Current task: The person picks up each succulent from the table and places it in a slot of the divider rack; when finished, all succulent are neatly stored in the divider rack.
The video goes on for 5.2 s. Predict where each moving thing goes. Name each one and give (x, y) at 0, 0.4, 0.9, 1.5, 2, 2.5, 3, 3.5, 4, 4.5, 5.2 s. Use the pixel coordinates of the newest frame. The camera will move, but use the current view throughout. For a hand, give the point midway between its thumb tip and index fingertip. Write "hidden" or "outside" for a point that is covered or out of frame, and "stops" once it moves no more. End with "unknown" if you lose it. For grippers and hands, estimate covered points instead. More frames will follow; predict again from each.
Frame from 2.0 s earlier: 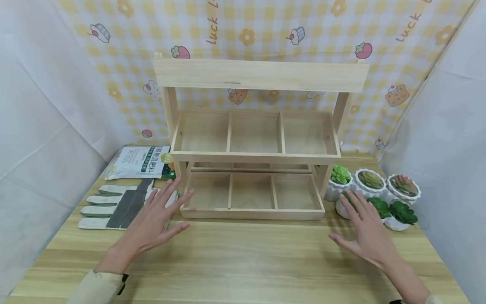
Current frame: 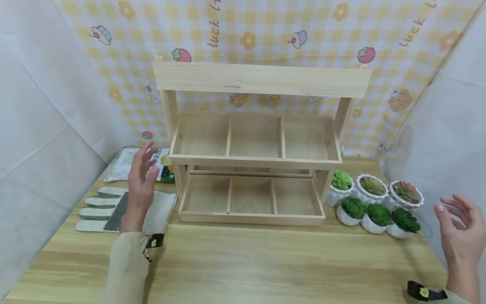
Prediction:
reddish succulent in white scalloped pot: (404, 197) (404, 197) (404, 197) (404, 197) (403, 195) (403, 194) (421, 191) (438, 191) (413, 197) (384, 203) (341, 201)
left hand: (150, 153) (165, 145) (174, 142) stops
right hand: (448, 200) (444, 199) (428, 201) (418, 195) (411, 193) (407, 193) (430, 189) (446, 188) (421, 189) (391, 194) (344, 194)

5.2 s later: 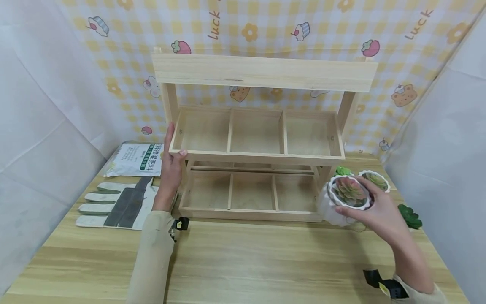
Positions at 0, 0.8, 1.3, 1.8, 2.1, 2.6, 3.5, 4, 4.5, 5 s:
reddish succulent in white scalloped pot: (344, 198) (309, 188) (300, 186) (295, 191) stops
right hand: (347, 191) (311, 181) (302, 181) (294, 186) (295, 187) (298, 188) (363, 190) (381, 180) (381, 180) (377, 182)

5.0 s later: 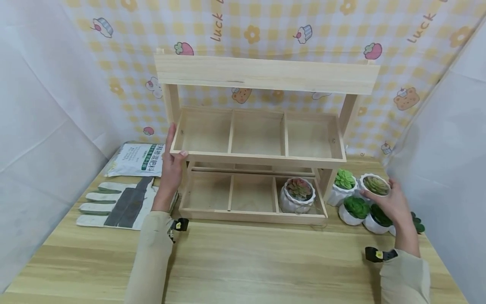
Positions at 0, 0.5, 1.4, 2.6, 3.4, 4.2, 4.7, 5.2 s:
olive-green succulent in white scalloped pot: (374, 187) (374, 188) (380, 182) (387, 183) (364, 202) (319, 212) (293, 212) (275, 204)
right hand: (379, 185) (377, 189) (385, 180) (396, 181) (371, 196) (322, 208) (296, 209) (278, 201)

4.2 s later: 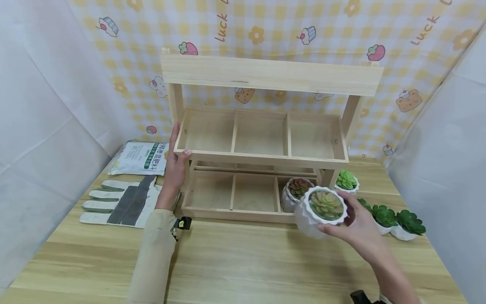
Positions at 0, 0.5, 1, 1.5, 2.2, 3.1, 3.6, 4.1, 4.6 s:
olive-green succulent in white scalloped pot: (321, 212) (295, 212) (278, 203) (268, 197) (258, 189) (254, 192) stops
right hand: (325, 208) (298, 208) (280, 200) (269, 193) (259, 186) (254, 190) (253, 193) (253, 193) (266, 194)

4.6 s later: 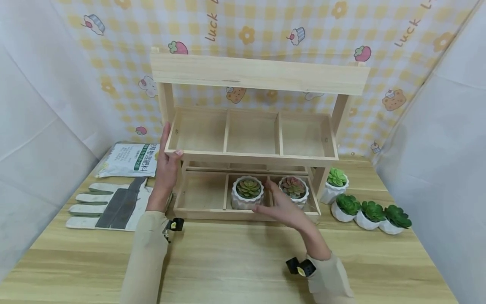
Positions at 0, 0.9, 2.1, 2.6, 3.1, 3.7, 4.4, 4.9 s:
bright green succulent in white scalloped pot: (335, 184) (335, 184) (335, 184) (335, 183) (336, 183) (343, 177) (354, 173) (364, 176)
right hand: (259, 193) (343, 190) (342, 178) (337, 181) (337, 182) (346, 173) (361, 170) (370, 173)

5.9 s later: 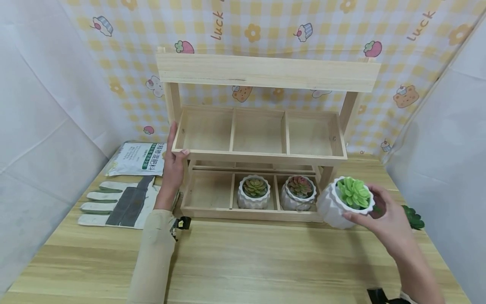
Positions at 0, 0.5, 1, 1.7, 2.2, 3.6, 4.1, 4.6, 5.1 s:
bright green succulent in white scalloped pot: (346, 202) (319, 209) (299, 211) (263, 215) (237, 204) (211, 184) (207, 188) stops
right hand: (355, 199) (324, 207) (304, 210) (265, 213) (238, 202) (210, 180) (205, 186) stops

